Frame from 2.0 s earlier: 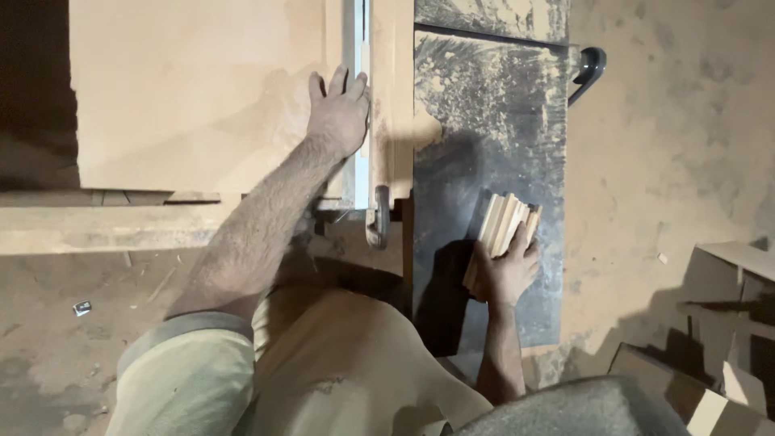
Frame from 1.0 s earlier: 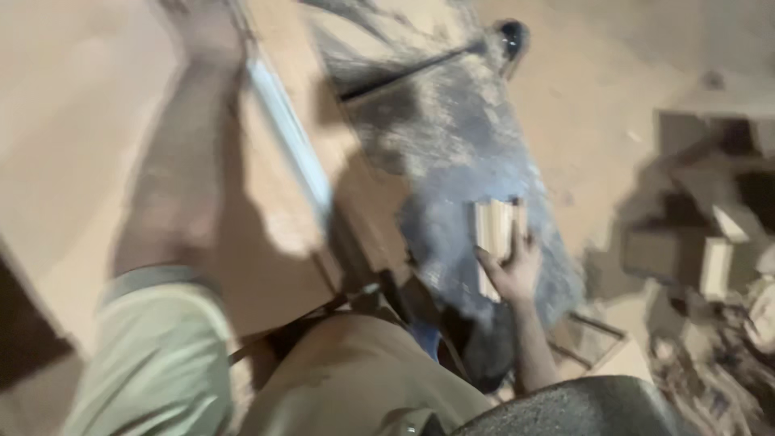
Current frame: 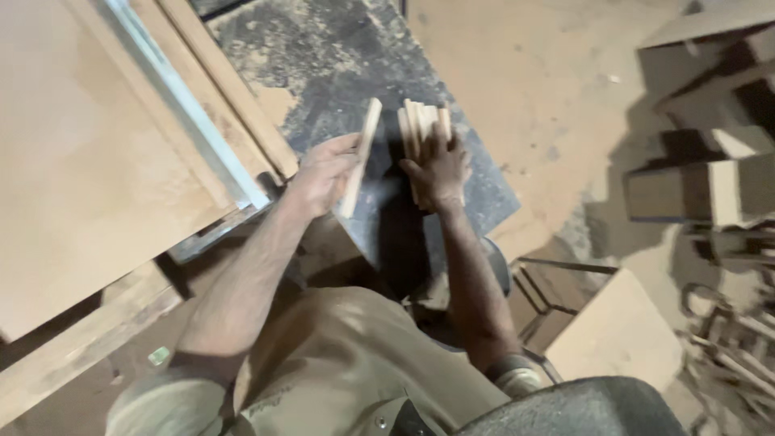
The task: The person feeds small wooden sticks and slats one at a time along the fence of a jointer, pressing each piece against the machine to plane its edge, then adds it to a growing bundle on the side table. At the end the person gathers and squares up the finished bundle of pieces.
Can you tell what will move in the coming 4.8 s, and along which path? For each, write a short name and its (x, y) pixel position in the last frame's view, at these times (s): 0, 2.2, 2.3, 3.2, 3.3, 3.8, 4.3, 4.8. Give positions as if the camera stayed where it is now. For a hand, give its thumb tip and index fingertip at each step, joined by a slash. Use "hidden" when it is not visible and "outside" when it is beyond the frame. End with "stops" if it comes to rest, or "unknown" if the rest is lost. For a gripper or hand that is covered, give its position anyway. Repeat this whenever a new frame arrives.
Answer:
bundle of wooden sticks: (426, 145) (433, 168) (433, 168) (426, 145) (427, 139) (431, 139) (435, 144) (437, 149)
thin wooden stick: hidden hidden hidden (266, 143) (207, 153) (240, 158) (242, 143) (213, 95)
right hand: (403, 167)/(438, 125) (424, 177)/(450, 140) (425, 178)/(452, 139) (405, 148)/(434, 114) (406, 145)/(437, 110) (415, 149)/(442, 109) (419, 152)/(447, 113) (423, 160)/(450, 121)

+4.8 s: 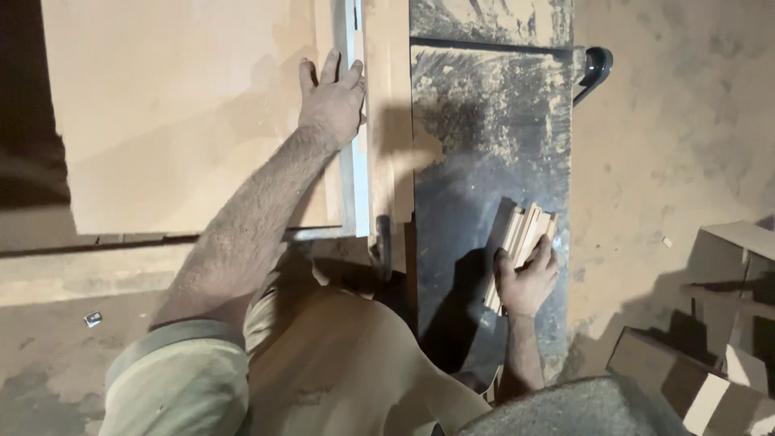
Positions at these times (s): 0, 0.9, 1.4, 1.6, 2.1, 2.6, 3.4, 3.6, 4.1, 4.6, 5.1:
bundle of wooden sticks: (521, 252) (522, 264) (511, 260) (509, 252) (520, 250) (515, 234) (502, 227) (502, 228) (506, 229) (511, 233) (511, 235)
thin wooden stick: hidden hidden hidden hidden (485, 222) (448, 194) (339, 153) (331, 153) (356, 147) (368, 147) (360, 68)
left hand: (360, 121)/(359, 80) outside unknown
right hand: (502, 253)/(548, 237) (502, 266)/(548, 252) (502, 259)/(542, 248) (500, 256)/(548, 240) (495, 253)/(558, 233) (483, 245)/(541, 224) (473, 243)/(527, 217) (472, 243)/(529, 216) (474, 242)/(532, 217) (481, 246)/(539, 221) (481, 255)/(538, 231)

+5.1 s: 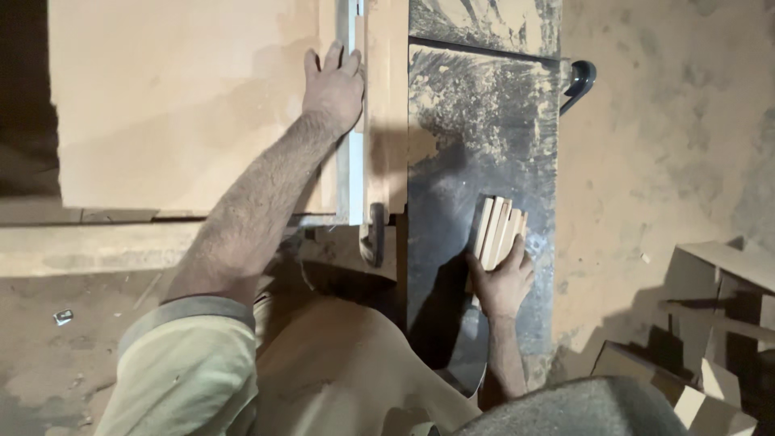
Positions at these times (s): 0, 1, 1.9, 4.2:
bundle of wooden sticks: (498, 240) (492, 253) (501, 253) (494, 262)
left hand: (353, 87)/(356, 67) outside (467, 237)/(468, 207) outside
right hand: (468, 258)/(523, 237) (467, 263)/(518, 247) (484, 262)/(524, 244) (483, 265)/(519, 257)

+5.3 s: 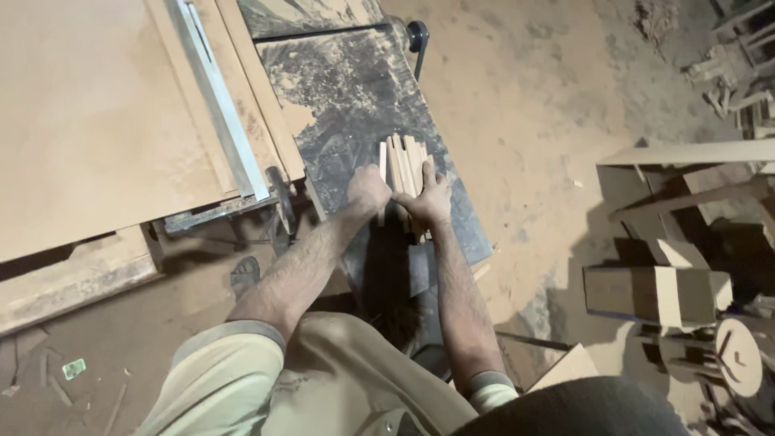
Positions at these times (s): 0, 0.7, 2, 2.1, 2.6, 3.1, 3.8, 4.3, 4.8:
bundle of wooden sticks: (409, 179) (411, 178) (419, 186) (419, 187) (421, 192) (414, 193) (410, 181) (391, 171) (397, 170)
thin wooden stick: (383, 182) (232, 151) (224, 75) (221, 68) hidden hidden hidden hidden hidden
thin wooden stick: hidden hidden hidden hidden hidden hidden (373, 168) (238, 159) (252, 146)
left hand: (390, 189)/(379, 178) (240, 159)/(238, 154) (223, 88)/(222, 77) (218, 91)/(218, 83) (199, 32)/(198, 30) (247, 20)/(239, 12) (376, 177)/(371, 165) (246, 168)/(237, 144) (259, 164)/(250, 140)
right hand: (389, 194)/(427, 154) (391, 195)/(426, 160) (405, 206)/(435, 175) (406, 208)/(436, 176) (406, 213)/(438, 180) (403, 201)/(437, 178) (393, 198)/(424, 166) (377, 189)/(402, 160) (383, 192)/(409, 161)

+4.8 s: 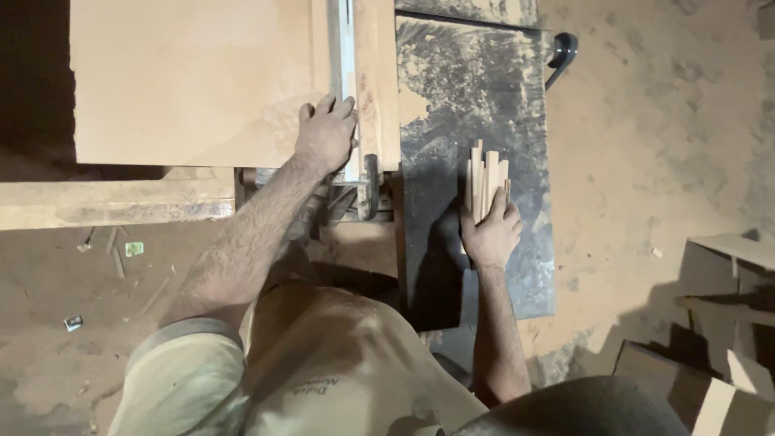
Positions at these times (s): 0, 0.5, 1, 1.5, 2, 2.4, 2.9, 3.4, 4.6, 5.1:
bundle of wooden sticks: (487, 194) (487, 195) (487, 197) (487, 203) (479, 204) (487, 191) (497, 178) (498, 183) (500, 193) (499, 194)
thin wooden stick: (352, 121) (355, 73) (352, 19) hidden hidden hidden hidden hidden hidden hidden
thin wooden stick: hidden hidden hidden hidden hidden (462, 208) (441, 193) (339, 125) (346, 43) hidden
left hand: (353, 141)/(353, 114) (352, 98)/(351, 72) (354, 59)/(350, 26) outside outside (470, 206)/(462, 189) (455, 184)/(462, 167) (346, 110)/(339, 92) (340, 52)/(345, 30) outside
right hand: (463, 211)/(503, 189) (466, 218)/(504, 195) (467, 218)/(503, 198) (466, 223)/(505, 202) (465, 217)/(501, 201) (470, 212)/(509, 191) (475, 194)/(515, 175) (473, 199)/(510, 178) (480, 217)/(513, 198) (478, 218)/(511, 198)

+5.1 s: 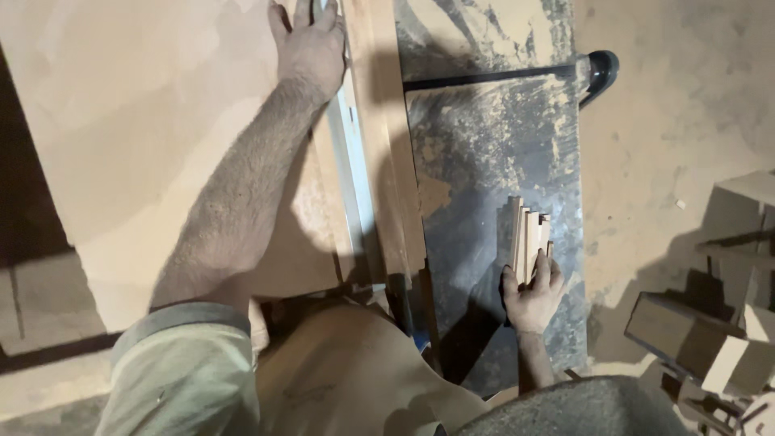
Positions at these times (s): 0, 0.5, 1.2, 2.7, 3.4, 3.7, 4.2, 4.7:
bundle of wooden sticks: (529, 246) (518, 257) (524, 262) (528, 246) (534, 248) (535, 253) (538, 255) (507, 249)
thin wooden stick: hidden hidden (496, 226) (361, 205) (368, 180) (359, 127) (347, 45) hidden
right hand: (507, 271)/(542, 252) (516, 271)/(546, 255) (502, 280)/(536, 260) (509, 267)/(537, 250) (513, 274)/(543, 259) (515, 278)/(544, 263) (516, 282)/(545, 267) (476, 283)/(522, 264)

